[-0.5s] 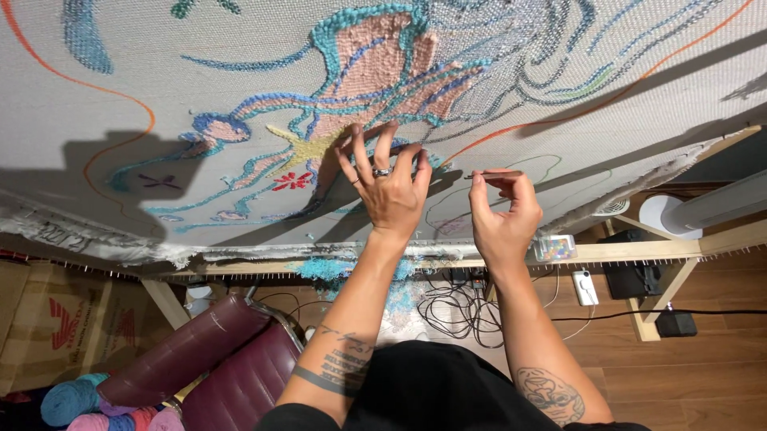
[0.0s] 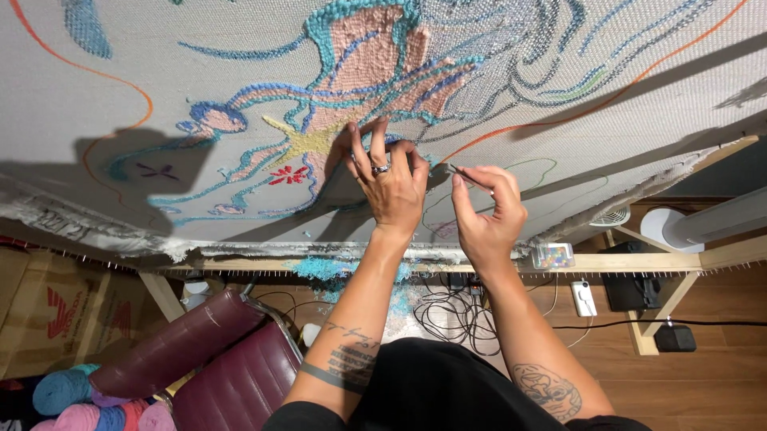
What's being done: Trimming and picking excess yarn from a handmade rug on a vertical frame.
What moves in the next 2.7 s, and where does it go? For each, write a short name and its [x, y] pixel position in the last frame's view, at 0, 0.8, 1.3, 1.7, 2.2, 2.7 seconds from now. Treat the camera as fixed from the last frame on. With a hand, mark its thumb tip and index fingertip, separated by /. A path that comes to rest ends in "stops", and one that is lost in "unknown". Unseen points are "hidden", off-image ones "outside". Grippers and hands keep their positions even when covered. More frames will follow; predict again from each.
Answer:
small metal tweezers: [470, 178] [426, 183] [414, 172] [437, 176] [416, 171] [418, 175]
left hand: [412, 150]/[411, 152] [407, 197]/[403, 191] [396, 165]/[404, 140] [394, 160]/[409, 128] stops
right hand: [455, 177]/[463, 174] [413, 175]/[421, 176] [400, 156]/[405, 162] [424, 166]/[426, 173] [404, 156]/[409, 161] [406, 163]/[414, 167]

